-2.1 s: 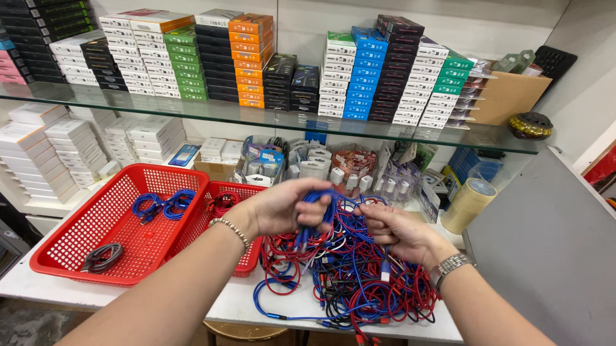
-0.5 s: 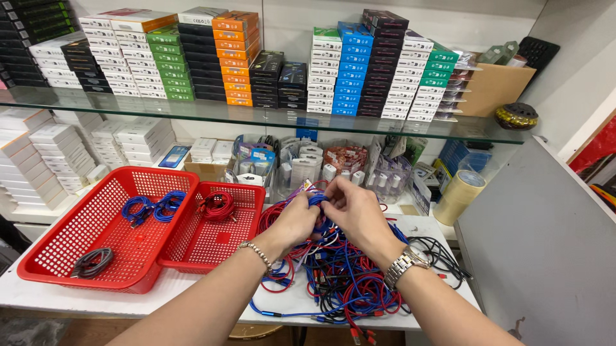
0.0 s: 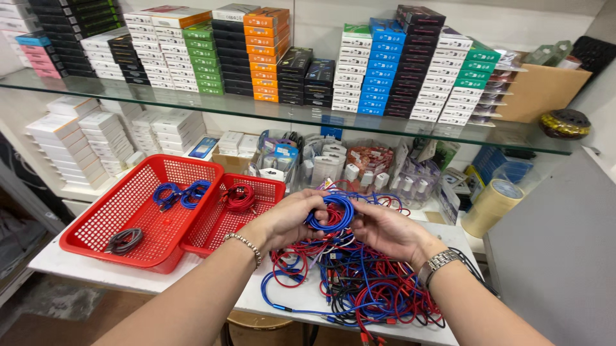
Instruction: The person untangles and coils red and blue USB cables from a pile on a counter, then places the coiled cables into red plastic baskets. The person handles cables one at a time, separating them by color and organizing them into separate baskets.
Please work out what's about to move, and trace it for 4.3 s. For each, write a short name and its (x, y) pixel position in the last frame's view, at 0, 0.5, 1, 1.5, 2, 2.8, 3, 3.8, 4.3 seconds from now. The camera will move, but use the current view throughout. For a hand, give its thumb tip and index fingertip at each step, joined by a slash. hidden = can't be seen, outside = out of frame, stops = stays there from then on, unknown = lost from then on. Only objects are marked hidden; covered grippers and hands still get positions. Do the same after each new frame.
blue braided USB cable: (329, 212) (263, 194) (179, 179) (178, 193) (168, 191) stops
blue braided USB cable: hidden hidden hidden hidden hidden (358, 208) (365, 205) (366, 206) (355, 195)
left hand: (325, 203)/(332, 197) (253, 191)/(255, 187) (174, 183)/(173, 183) (176, 205)/(179, 201) (208, 181)/(213, 177) (325, 194)/(328, 194) (335, 198)/(339, 199) (357, 184)/(367, 190) (340, 180)/(356, 206)
right hand: (350, 196)/(339, 204) (279, 192)/(282, 186) (196, 171)/(198, 169) (189, 187)/(188, 180) (199, 170)/(198, 171) (376, 200)/(376, 200) (383, 215)/(388, 206) (381, 214)/(359, 229) (360, 214)/(357, 219)

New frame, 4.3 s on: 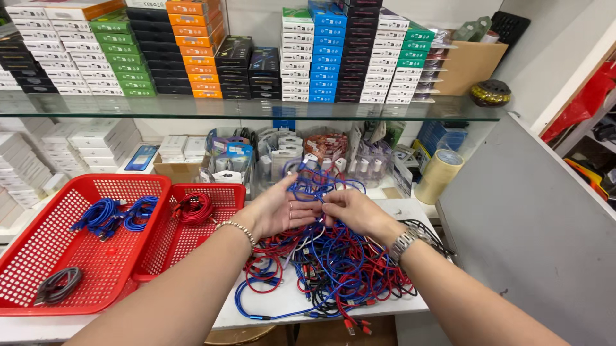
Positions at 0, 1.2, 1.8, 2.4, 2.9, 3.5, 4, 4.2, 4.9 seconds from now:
blue braided USB cable: (313, 187) (362, 200) (356, 186) (353, 189) (363, 176) (301, 165) (346, 165) (404, 166) (323, 193)
left hand: (295, 175)/(316, 198) (347, 178)/(364, 176) (338, 194)/(333, 190) (346, 184)/(355, 191) (348, 212)/(346, 194) (298, 143)/(314, 152) (338, 217)/(326, 178) (345, 212)/(341, 197) (336, 177)/(342, 186)
right hand: (320, 206)/(318, 212) (389, 224)/(385, 241) (383, 166)/(367, 176) (378, 197)/(380, 204) (376, 152)/(371, 159) (332, 210)/(330, 205) (368, 139)/(360, 149) (395, 120)/(391, 128) (354, 193)/(343, 194)

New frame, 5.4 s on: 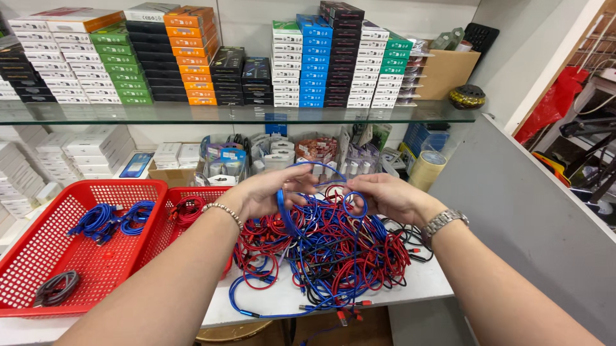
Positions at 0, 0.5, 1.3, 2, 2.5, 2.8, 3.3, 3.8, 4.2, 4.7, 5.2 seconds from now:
blue braided USB cable: (308, 187) (287, 167) (311, 187) (326, 166) (317, 171) (325, 206) (342, 196) (312, 195) (303, 196) (301, 171) (312, 198)
left hand: (304, 169)/(311, 183) (237, 139)/(255, 149) (317, 167)/(321, 184) (320, 156)/(332, 167) (313, 136)/(324, 138) (331, 202)/(333, 212) (347, 171)/(353, 183) (312, 169)/(313, 181) (306, 174)/(312, 184) (282, 139)/(298, 138) (318, 188)/(322, 201)
right hand: (351, 184)/(346, 193) (370, 197)/(358, 207) (361, 191)/(352, 188) (364, 156)/(357, 165) (323, 222)/(315, 233) (362, 192)/(354, 204) (368, 252)/(376, 262) (374, 175)/(371, 179) (338, 201)/(337, 213) (353, 183)/(345, 188) (332, 189)/(319, 203)

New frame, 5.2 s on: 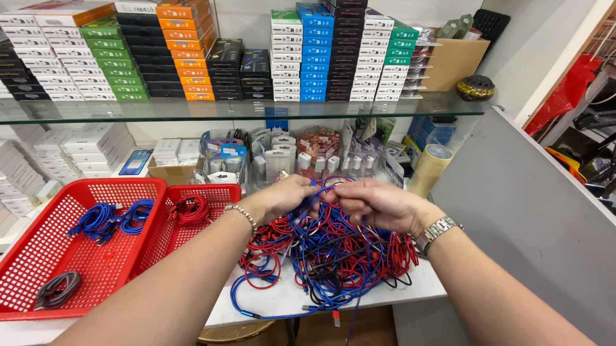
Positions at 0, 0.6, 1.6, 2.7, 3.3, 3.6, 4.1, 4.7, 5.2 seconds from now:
blue braided USB cable: (314, 197) (310, 201) (332, 194) (293, 207) (293, 202) (304, 192) (281, 183) (310, 202) (295, 191)
left hand: (320, 185)/(324, 199) (304, 158)/(317, 160) (331, 182)/(341, 202) (300, 192)/(298, 211) (296, 186)/(295, 201) (294, 159)/(296, 176) (282, 165)/(289, 174) (313, 177)/(317, 193) (294, 189)/(290, 183)
right hand: (334, 188)/(321, 202) (317, 262)/(314, 274) (359, 174)/(351, 182) (321, 213)/(309, 224) (313, 218)/(306, 233) (330, 184)/(329, 189) (293, 197)/(281, 198) (313, 189)/(311, 195) (305, 191)/(302, 194)

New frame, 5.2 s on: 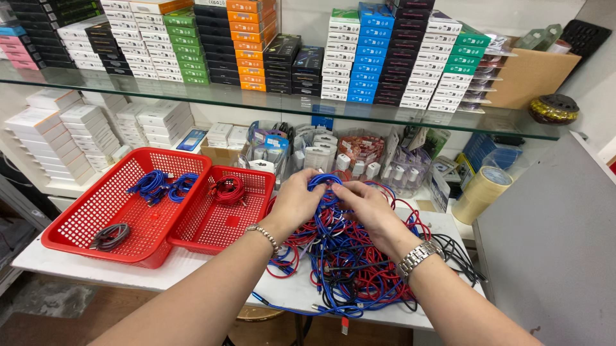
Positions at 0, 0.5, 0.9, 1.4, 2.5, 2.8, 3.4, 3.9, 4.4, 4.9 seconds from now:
blue braided USB cable: (324, 188) (239, 174) (172, 162) (163, 176) (172, 199) stops
blue braided USB cable: hidden hidden hidden hidden (338, 205) (360, 166) (328, 201) (340, 169) (376, 177) (368, 171)
red braided USB cable: hidden hidden hidden hidden hidden hidden hidden (328, 163) (346, 170) (291, 158)
left hand: (326, 187)/(323, 180) (245, 173)/(248, 173) (191, 168)/(193, 166) (180, 176)/(178, 172) (313, 189)/(313, 191) (328, 191)/(318, 170) (325, 185)/(333, 190) (314, 188)/(319, 190) (339, 169)/(344, 166) (258, 157)/(263, 154)
right hand: (337, 190)/(334, 193) (271, 177)/(277, 173) (209, 166)/(214, 164) (192, 178)/(203, 177) (339, 214)/(339, 212) (370, 154)/(362, 147) (354, 200)/(344, 213) (356, 160)/(342, 152) (398, 187)/(385, 187) (410, 171)/(401, 171)

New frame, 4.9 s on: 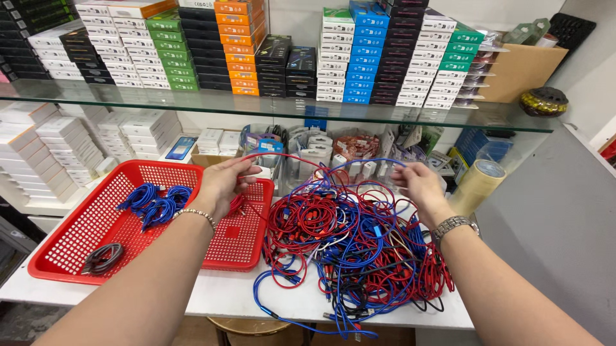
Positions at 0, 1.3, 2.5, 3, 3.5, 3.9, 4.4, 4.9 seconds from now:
blue braided USB cable: (364, 171) (379, 196) hidden hidden hidden hidden hidden hidden
red braided USB cable: (284, 161) (322, 156) (278, 220) (308, 174) (332, 145) (426, 150) (324, 143) (280, 159)
left hand: (250, 162)/(255, 159) (307, 125)/(310, 135) (292, 189)/(293, 203) (297, 174)/(306, 183) (304, 163)/(311, 169) (350, 167)/(341, 169) (328, 127)/(343, 143) (272, 148)/(288, 161)
right hand: (406, 168)/(397, 169) (325, 190)/(324, 184) (282, 226)/(272, 238) (321, 151)/(316, 149) (353, 106)/(355, 121) (454, 80)/(443, 99) (346, 151)/(345, 144) (321, 186)/(323, 192)

